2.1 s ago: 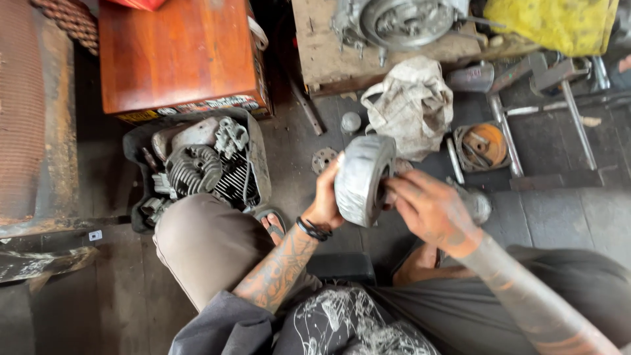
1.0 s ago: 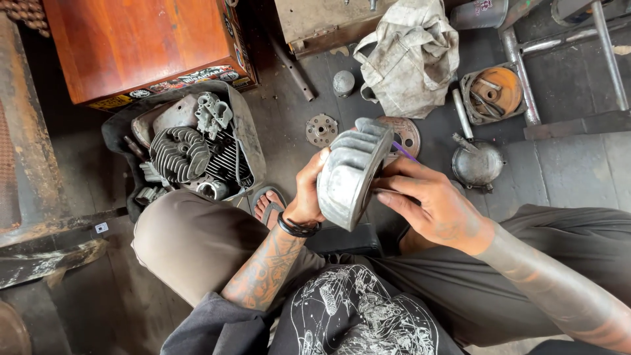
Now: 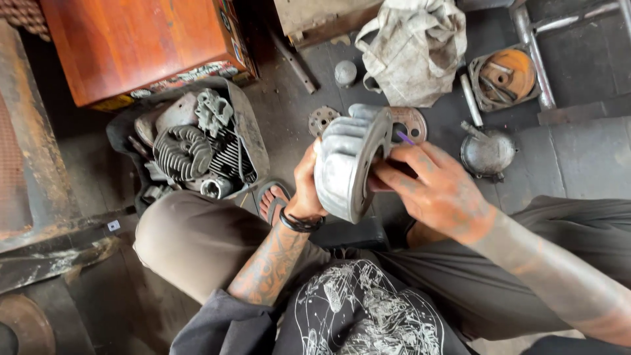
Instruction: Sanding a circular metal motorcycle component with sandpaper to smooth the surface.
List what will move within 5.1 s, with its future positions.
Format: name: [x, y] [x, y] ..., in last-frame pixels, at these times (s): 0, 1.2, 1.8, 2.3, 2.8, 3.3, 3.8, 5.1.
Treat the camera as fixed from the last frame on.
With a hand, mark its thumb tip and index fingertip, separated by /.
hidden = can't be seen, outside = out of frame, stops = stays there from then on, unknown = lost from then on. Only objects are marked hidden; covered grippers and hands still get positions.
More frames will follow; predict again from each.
round finned metal cylinder head: [354, 164] [355, 172] [354, 174] [350, 167] [352, 175] [348, 171] [353, 178] [352, 175]
folded reddish sandpaper piece: [383, 177] [387, 184] [387, 185] [384, 178] [387, 183] [376, 189] [384, 196] [392, 180]
left hand: [320, 143]/[346, 141] [318, 133]/[346, 141] [311, 133]/[340, 142] [309, 130]/[339, 143] [308, 146]/[338, 157] [313, 145]/[337, 146] [311, 147]/[365, 144] [305, 145]/[349, 139]
right hand: [386, 182]/[375, 178] [390, 183]/[373, 184] [397, 175]/[368, 169] [388, 169]/[375, 167] [384, 182]/[376, 181] [373, 188]/[367, 180] [393, 192]/[374, 187] [384, 176]/[374, 171]

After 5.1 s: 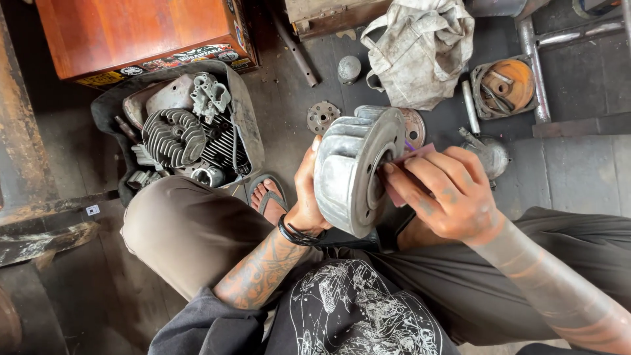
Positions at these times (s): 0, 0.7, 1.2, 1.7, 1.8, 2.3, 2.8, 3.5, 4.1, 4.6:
round finned metal cylinder head: [359, 171] [361, 171] [360, 167] [359, 168] [362, 164] [350, 161] [356, 167] [366, 173] stops
folded reddish sandpaper piece: [402, 179] [397, 187] [404, 162] [397, 175] [399, 172] [430, 172] [429, 169] [415, 169] [401, 168] [394, 163]
left hand: [312, 136]/[357, 133] [322, 136]/[360, 134] [322, 137]/[360, 136] [324, 140]/[360, 135] [326, 138]/[368, 135] [320, 113]/[362, 131] [328, 120]/[374, 140] [343, 118]/[378, 144] [336, 127]/[364, 147] [332, 127]/[360, 143]
right hand: [394, 175]/[385, 169] [392, 184]/[384, 173] [398, 174]/[386, 161] [402, 179]/[386, 168] [407, 165]/[396, 156] [436, 173]/[424, 170] [425, 180]/[418, 162] [424, 165]/[423, 161] [404, 182]/[388, 176] [397, 179]/[387, 177]

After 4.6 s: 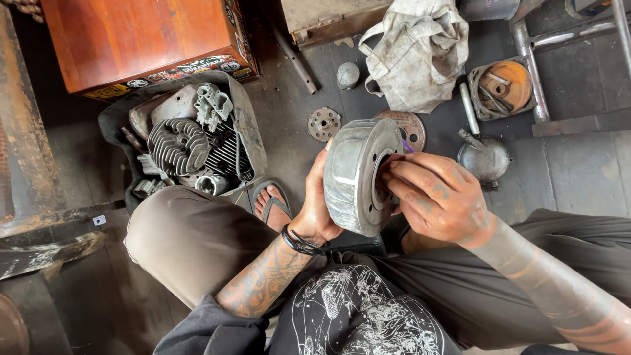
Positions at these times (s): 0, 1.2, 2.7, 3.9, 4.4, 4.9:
folded reddish sandpaper piece: [392, 166] [393, 184] [402, 169] [392, 185] [393, 182] [389, 177]
left hand: [331, 132]/[360, 146] [333, 134]/[359, 147] [336, 128]/[367, 145] [325, 146]/[371, 150] stops
right hand: [396, 181]/[386, 179] [395, 200]/[386, 193] [410, 182]/[397, 176] [406, 206]/[381, 185] [406, 203]/[384, 185] [406, 197]/[386, 181]

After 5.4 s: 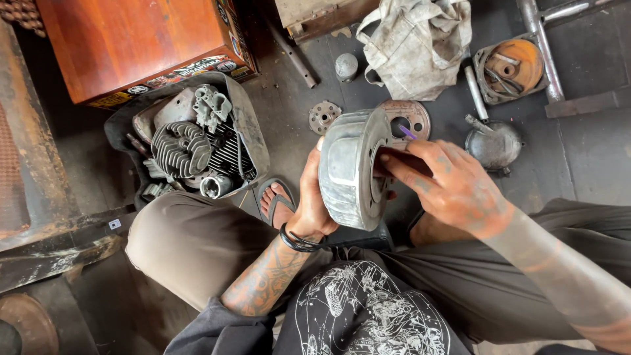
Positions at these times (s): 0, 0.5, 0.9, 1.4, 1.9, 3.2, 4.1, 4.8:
round finned metal cylinder head: [355, 170] [357, 174] [367, 183] [370, 185] [348, 166] [345, 169] [344, 172] [341, 166]
folded reddish sandpaper piece: [392, 162] [395, 164] [397, 172] [397, 170] [384, 168] [377, 178] [384, 162] [386, 162]
left hand: [318, 144]/[367, 145] [323, 146]/[365, 142] [331, 147]/[377, 146] [343, 147]/[393, 149] [319, 143]/[367, 141] [314, 150]/[341, 129] [337, 178]/[345, 165] [301, 162]/[327, 153]
right hand: [407, 177]/[382, 160] [403, 173]/[385, 157] [411, 173]/[383, 162] [414, 165]/[388, 156] [406, 185]/[377, 171] [387, 188]/[371, 179] [390, 168]/[373, 158] [396, 181]/[375, 169]

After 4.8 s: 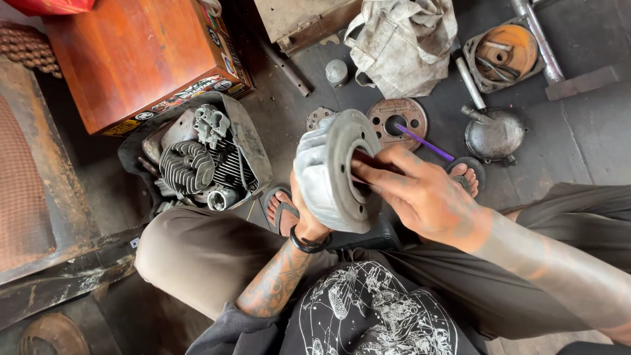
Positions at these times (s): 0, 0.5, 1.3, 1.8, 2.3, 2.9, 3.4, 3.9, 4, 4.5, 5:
round finned metal cylinder head: [338, 172] [338, 178] [337, 182] [339, 182] [329, 183] [356, 202] [383, 193] [381, 170] [378, 166] [349, 173] [315, 160]
folded reddish sandpaper piece: [367, 166] [368, 166] [368, 188] [408, 139] [445, 103] [437, 111] [419, 112] [444, 99] [442, 96] [434, 110] [394, 149]
left hand: [299, 171]/[323, 160] [299, 172]/[318, 159] [296, 163]/[335, 152] [289, 157]/[346, 145] [266, 163]/[338, 145] [283, 163]/[361, 154] [319, 150]/[385, 154] [285, 169]/[341, 145] [293, 198]/[336, 130] [276, 180]/[317, 149] [290, 215]/[278, 124]
right hand: [378, 183]/[358, 173] [375, 180]/[359, 168] [373, 199]/[356, 197] [412, 155]/[393, 143] [456, 125]/[439, 110] [440, 128]/[425, 101] [428, 130]/[404, 111] [440, 123]/[427, 96] [443, 118]/[427, 92] [440, 137]/[431, 110] [403, 167]/[393, 145]

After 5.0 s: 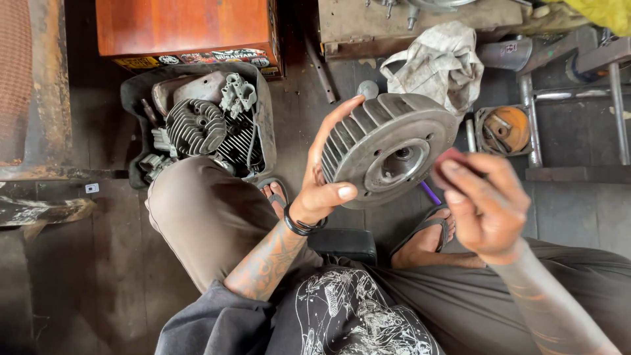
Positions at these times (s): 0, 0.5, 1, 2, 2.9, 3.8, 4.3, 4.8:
round finned metal cylinder head: [390, 150] [384, 142] [390, 148] [385, 147] [382, 150] [376, 150] stops
folded reddish sandpaper piece: [449, 168] [417, 156] [415, 170] [426, 163] hidden hidden hidden hidden
left hand: [349, 195]/[359, 105] [390, 197]/[361, 106] [398, 199]/[368, 113] [395, 189]/[366, 112] [400, 182]/[368, 117] [398, 182]/[366, 116] [397, 179]/[368, 114] [394, 183]/[366, 118]
right hand: [451, 186]/[449, 163] [419, 167]/[407, 151] [422, 178]/[415, 165] [443, 167]/[434, 156] [412, 174]/[396, 158] [401, 178]/[387, 156] [397, 174]/[388, 170] [399, 174]/[386, 160]

